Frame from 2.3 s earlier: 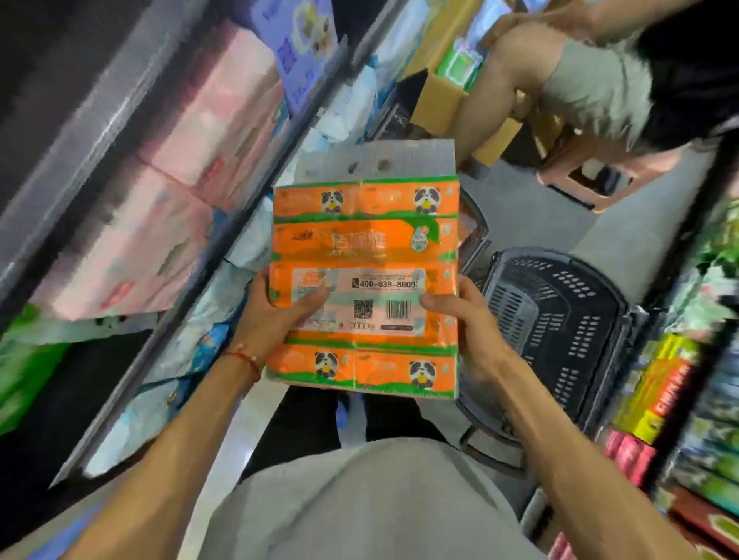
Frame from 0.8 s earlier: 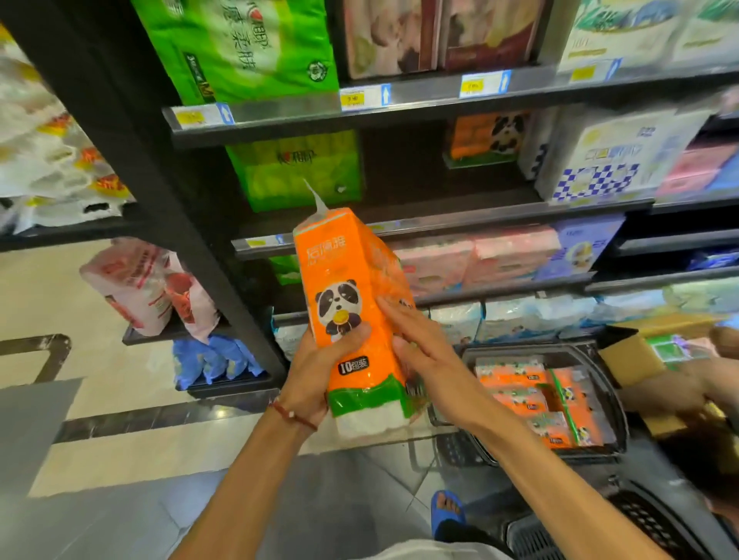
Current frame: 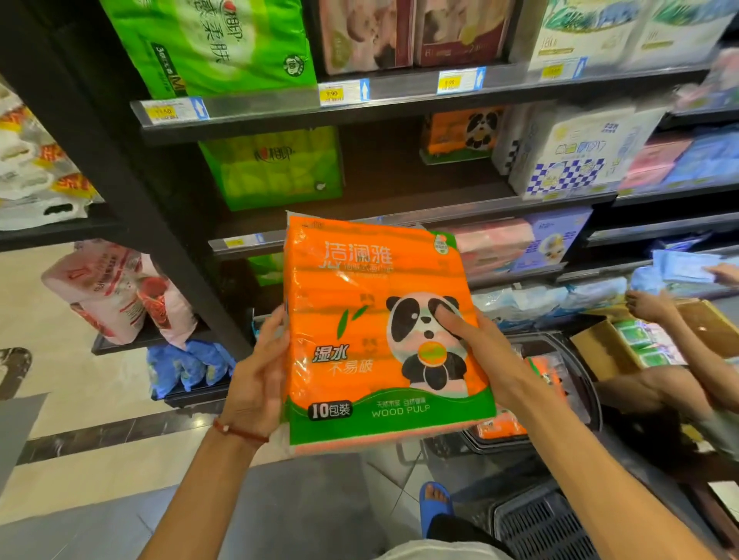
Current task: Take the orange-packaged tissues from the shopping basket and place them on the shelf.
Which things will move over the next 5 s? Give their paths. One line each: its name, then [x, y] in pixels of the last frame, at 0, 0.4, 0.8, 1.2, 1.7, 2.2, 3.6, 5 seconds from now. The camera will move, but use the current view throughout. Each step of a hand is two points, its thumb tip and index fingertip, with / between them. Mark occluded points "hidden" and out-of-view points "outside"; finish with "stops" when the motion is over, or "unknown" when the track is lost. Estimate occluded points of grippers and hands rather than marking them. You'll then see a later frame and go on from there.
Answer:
orange panda tissue pack: [381, 333] [397, 297] [414, 217] [423, 202] [423, 166] [421, 152] [391, 128] [388, 122]
left hand: [294, 335]/[309, 310] [343, 286]/[347, 279] [377, 210]/[377, 215] [396, 210]/[377, 209] [390, 210]/[360, 188] [385, 190]/[369, 177] [377, 148]/[359, 137] [374, 157]/[355, 145]
right hand: [437, 313]/[429, 303] [448, 294]/[457, 269] [458, 228]/[454, 224] [458, 228]/[464, 208] [453, 193]/[460, 185] [445, 177]/[457, 161] [421, 146]/[427, 141] [415, 157]/[444, 140]

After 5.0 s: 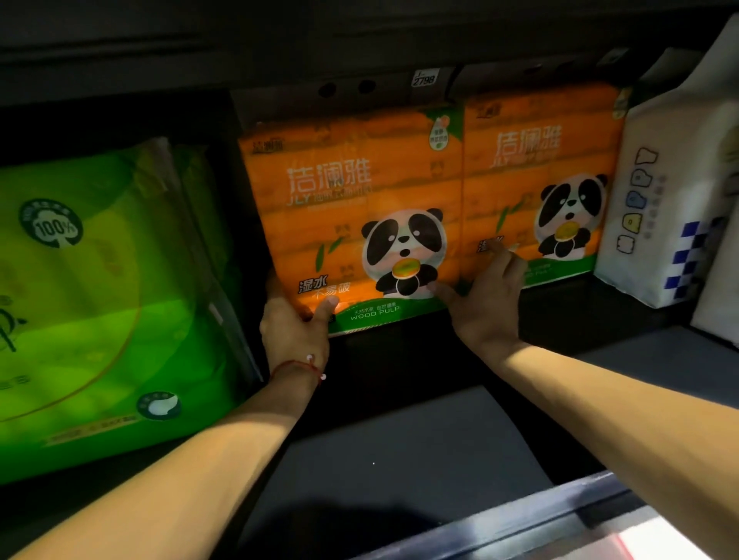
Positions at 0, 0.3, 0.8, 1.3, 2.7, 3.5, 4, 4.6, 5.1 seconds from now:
orange panda tissue pack: [358, 219] [359, 214] [361, 253] [361, 253] hidden hidden hidden hidden hidden
left hand: [335, 297]/[288, 275] [339, 326]/[299, 284] outside/[342, 443] unknown
right hand: [430, 286]/[491, 244] [447, 315]/[447, 299] [519, 554]/[539, 475] unknown

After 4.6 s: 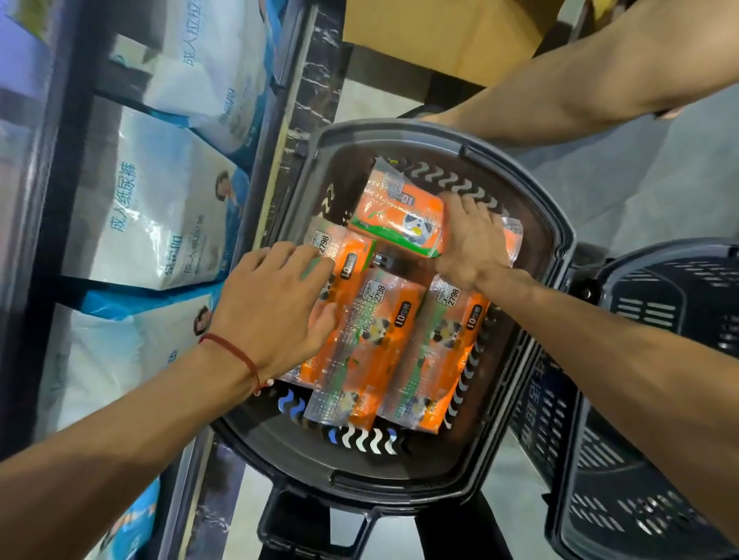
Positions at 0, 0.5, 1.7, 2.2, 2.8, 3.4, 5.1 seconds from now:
orange panda tissue pack: [433, 219] [451, 214] [530, 183] [373, 544] outside hidden hidden
left hand: [330, 300]/[321, 268] [399, 261]/[376, 163] [427, 215]/[419, 109] [231, 462]/[265, 376] outside unknown
right hand: [416, 265]/[441, 200] [442, 266]/[467, 183] [606, 278]/[647, 243] [553, 472]/[571, 411] unknown

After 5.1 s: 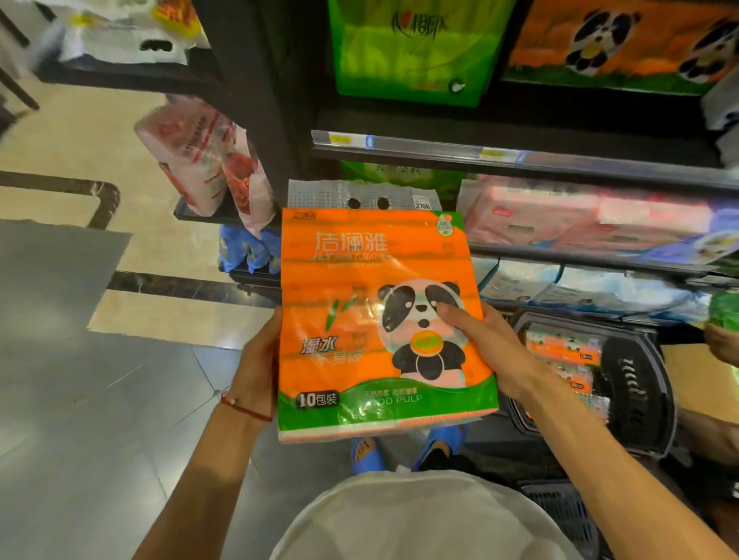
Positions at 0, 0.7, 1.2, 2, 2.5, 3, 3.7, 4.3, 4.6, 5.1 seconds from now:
orange panda tissue pack: [385, 321] [616, 227] outside [700, 133] outside outside [691, 64] [695, 41] [704, 42] [715, 46]
left hand: [288, 306]/[326, 307] [513, 224]/[500, 217] [675, 150]/[635, 148] [636, 129]/[608, 106] [664, 140]/[641, 98] [657, 105]/[641, 66] [642, 82]/[615, 50] [667, 47]/[641, 18] [677, 46]/[649, 16] [664, 66]/[642, 39]
right hand: [439, 310]/[435, 296] [636, 245]/[629, 233] outside [704, 170]/[727, 142] [710, 178]/outside outside [732, 97]/[734, 96] outside [713, 82]/outside [676, 117]/[684, 122]

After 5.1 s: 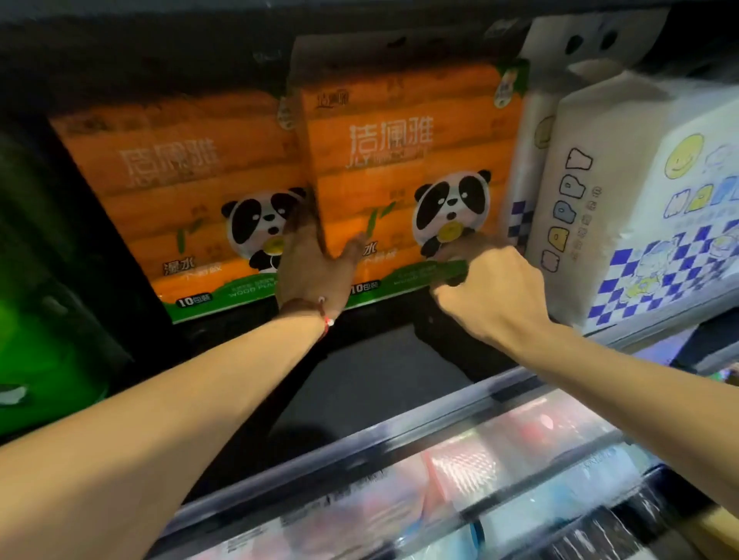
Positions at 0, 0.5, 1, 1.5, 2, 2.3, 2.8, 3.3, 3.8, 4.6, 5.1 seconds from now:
orange panda tissue pack: [410, 185] [419, 197] stops
left hand: [369, 230]/[326, 208] [308, 414]/[283, 346] outside unknown
right hand: [441, 283]/[460, 284] [389, 421]/[410, 377] outside unknown

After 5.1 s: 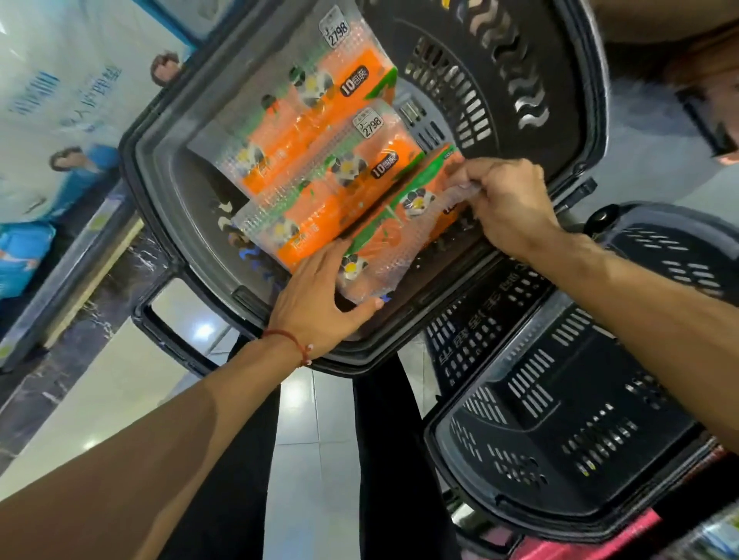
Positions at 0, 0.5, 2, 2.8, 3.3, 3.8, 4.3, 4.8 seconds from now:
orange panda tissue pack: [406, 225] [417, 187] [241, 151] hidden hidden hidden hidden hidden
left hand: [382, 301]/[347, 237] [387, 298]/[329, 215] [114, 118]/[143, 123] unknown
right hand: [462, 191]/[445, 187] [495, 117]/[487, 127] [309, 55]/[393, 46] unknown

